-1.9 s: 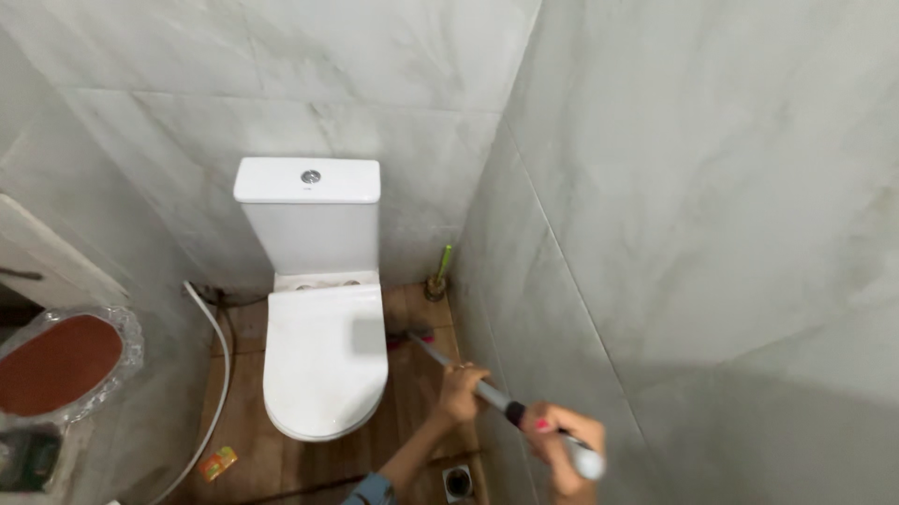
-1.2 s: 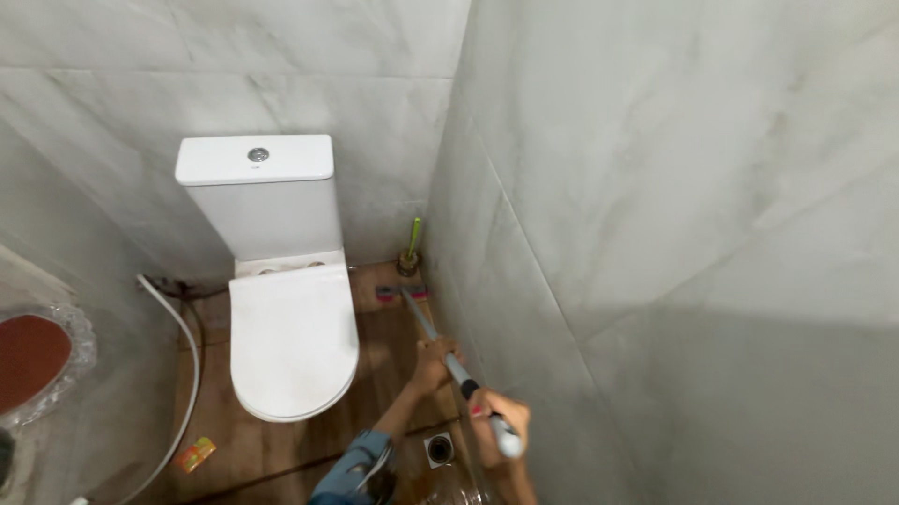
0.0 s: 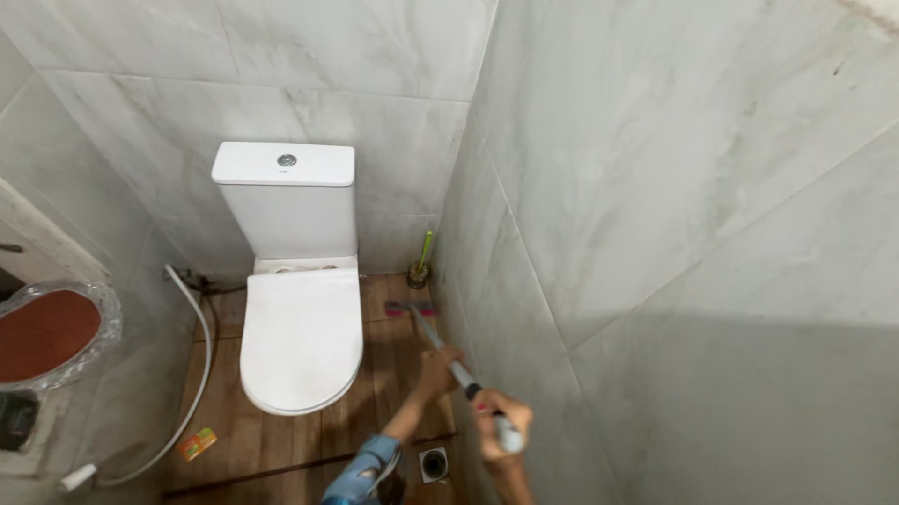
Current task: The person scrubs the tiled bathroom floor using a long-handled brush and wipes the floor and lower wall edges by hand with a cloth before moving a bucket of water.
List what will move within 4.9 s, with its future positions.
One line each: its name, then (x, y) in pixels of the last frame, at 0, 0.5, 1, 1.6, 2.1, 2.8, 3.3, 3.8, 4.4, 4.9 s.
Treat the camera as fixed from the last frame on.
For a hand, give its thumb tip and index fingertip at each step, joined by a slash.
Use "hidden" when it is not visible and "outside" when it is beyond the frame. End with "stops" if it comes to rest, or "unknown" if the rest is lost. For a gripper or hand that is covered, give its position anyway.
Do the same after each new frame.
long-handled grey floor brush: (455, 369) (457, 367) (424, 360) (428, 372) (417, 363) (390, 323) (399, 329) (399, 341) (414, 367) (436, 403)
left hand: (470, 372)/(466, 364) (465, 376)/(464, 364) (439, 361)/(435, 351) (437, 373)/(432, 368) (432, 364)/(423, 352) (404, 328)/(399, 327) (416, 330)/(409, 331) (414, 342)/(409, 339) (425, 373)/(421, 366) (447, 407)/(447, 401)
right hand: (478, 411)/(481, 412) (502, 415)/(510, 424) (454, 404)/(463, 409) (451, 407)/(468, 421) (435, 404)/(451, 413) (408, 347)/(412, 365) (429, 351)/(433, 365) (436, 366)/(434, 369) (466, 380)/(459, 396) (501, 446)/(495, 464)

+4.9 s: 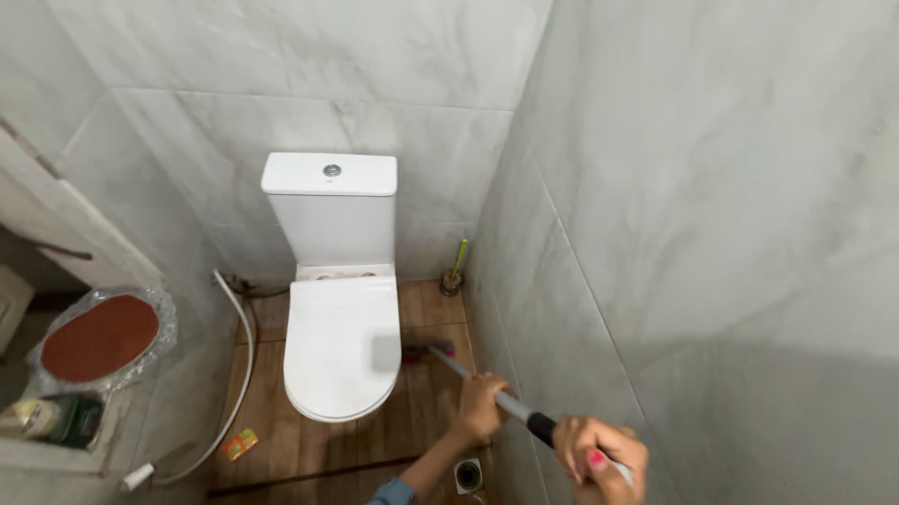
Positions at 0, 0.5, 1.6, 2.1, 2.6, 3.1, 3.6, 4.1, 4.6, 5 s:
long-handled grey floor brush: (507, 403) (533, 405) outside outside outside outside outside outside outside outside
left hand: (508, 407)/(507, 401) (528, 395)/(522, 392) (584, 488)/(581, 483) outside outside outside (528, 500)/(522, 497) outside outside outside
right hand: (599, 455)/(587, 472) (615, 474)/(599, 482) outside outside outside outside outside outside outside outside

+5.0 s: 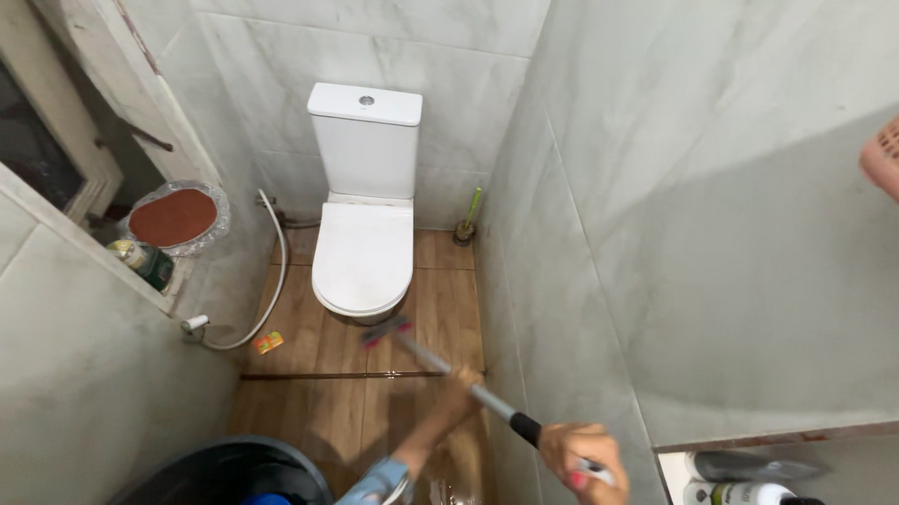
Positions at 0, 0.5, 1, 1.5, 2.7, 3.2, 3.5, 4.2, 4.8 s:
long-handled grey floor brush: (483, 396) (508, 410) (512, 354) (467, 341) (464, 326) (372, 331) (353, 335) (487, 292) (335, 374)
left hand: (486, 388)/(477, 388) (502, 411)/(497, 410) (515, 353)/(505, 352) (475, 350)/(470, 339) (455, 334)/(453, 333) (375, 323)/(365, 332) (356, 322)/(343, 321) (496, 329)/(468, 292) (462, 339)/(437, 310)
right hand: (579, 475)/(581, 476) (681, 463)/(660, 461) (608, 400)/(608, 419) (500, 369)/(511, 386) (571, 272)/(577, 287) (403, 317)/(422, 317) (350, 344)/(370, 348) (621, 223)/(621, 236) (499, 299)/(507, 307)

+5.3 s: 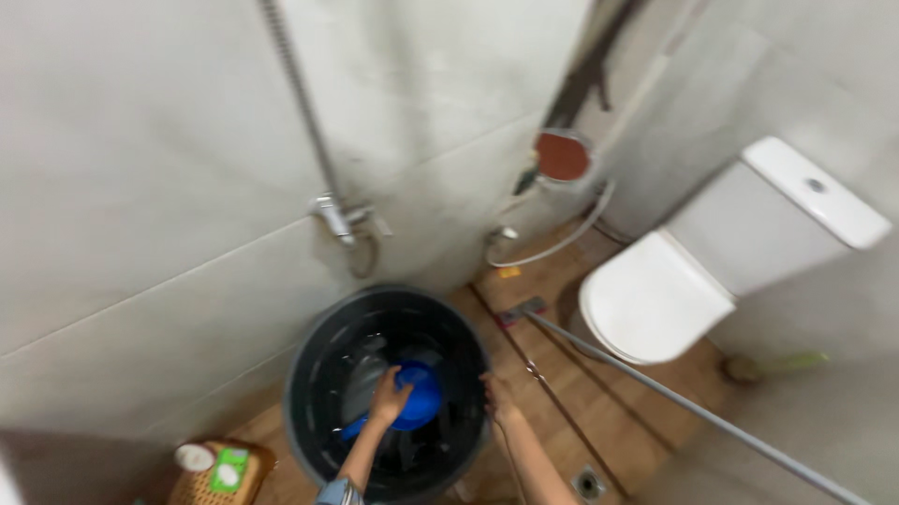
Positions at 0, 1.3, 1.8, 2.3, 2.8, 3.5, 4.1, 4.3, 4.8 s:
long-handled grey floor brush: (681, 401) (681, 401) (681, 401) (681, 401) (681, 401) (681, 401) (681, 401) (681, 401) (662, 363)
blue plastic water mug: (412, 397) (412, 397) (396, 360) (390, 396) (437, 326) (448, 291) (412, 394) hidden hidden
left hand: (416, 379)/(401, 355) (371, 423)/(360, 405) (375, 428)/(362, 410) (372, 428)/(361, 413) (426, 354)/(404, 329) (430, 311)/(407, 302) (492, 339)/(456, 324) (622, 360)/(595, 321) (705, 367)/(695, 358)
right hand: (480, 363)/(474, 365) (410, 393)/(425, 379) (374, 378)/(366, 389) (393, 403)/(397, 413) (459, 343)/(469, 361) (453, 330)/(460, 337) (479, 353)/(506, 324) (639, 356)/(668, 379) (858, 414)/(831, 408)

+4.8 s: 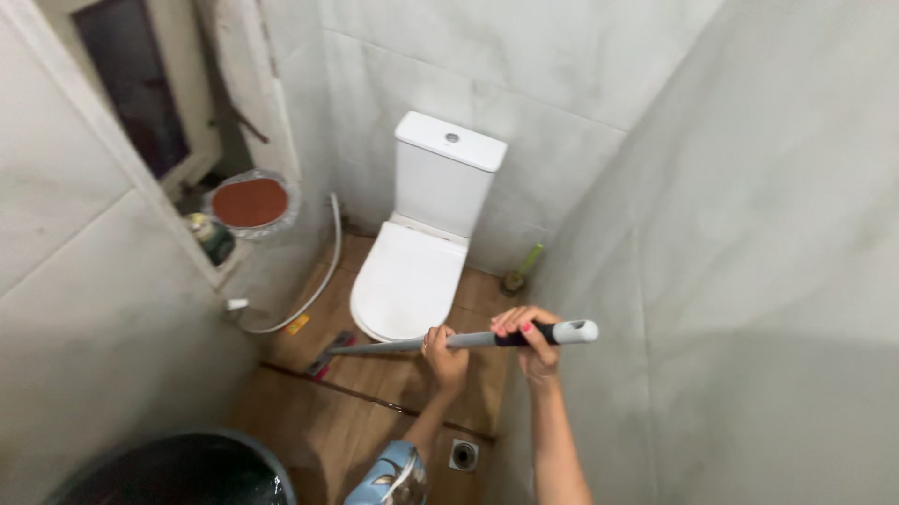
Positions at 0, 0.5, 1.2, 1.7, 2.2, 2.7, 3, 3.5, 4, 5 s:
long-handled grey floor brush: (461, 341) (342, 301) (341, 187) (336, 193) (342, 191) (344, 183) (344, 174) (353, 193) (344, 184) (334, 175)
left hand: (466, 336)/(454, 334) (358, 298)/(340, 304) (368, 201)/(362, 202) (350, 188)/(347, 194) (354, 183)/(356, 188) (359, 182)/(360, 184) (351, 171)/(361, 175) (363, 196)/(361, 198) (363, 194)/(357, 193) (356, 185)/(354, 191)
right hand: (525, 329)/(515, 333) (316, 290)/(344, 300) (305, 138)/(321, 156) (285, 132)/(290, 136) (294, 134)/(294, 141) (282, 100)/(284, 114) (281, 92)/(285, 114) (301, 132)/(311, 152) (294, 120)/(305, 135) (290, 90)/(297, 115)

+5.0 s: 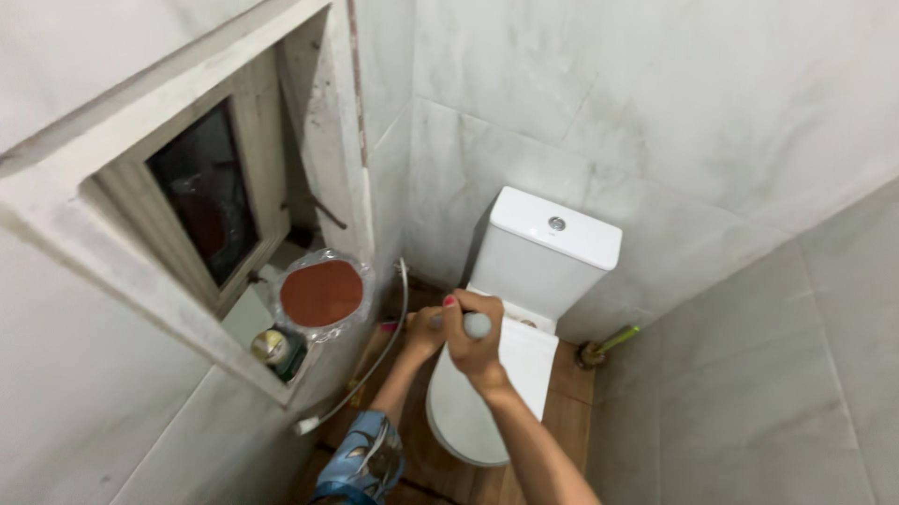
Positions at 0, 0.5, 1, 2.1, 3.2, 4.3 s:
long-handled grey floor brush: (438, 321) (464, 343) (478, 423) outside outside outside
left hand: (455, 321)/(449, 324) (470, 344)/(466, 345) (473, 390)/(468, 399) (490, 500)/outside (486, 489)/outside (526, 502)/outside
right hand: (448, 298)/(455, 325) (488, 306)/(497, 344) (514, 422)/(536, 458) outside outside outside

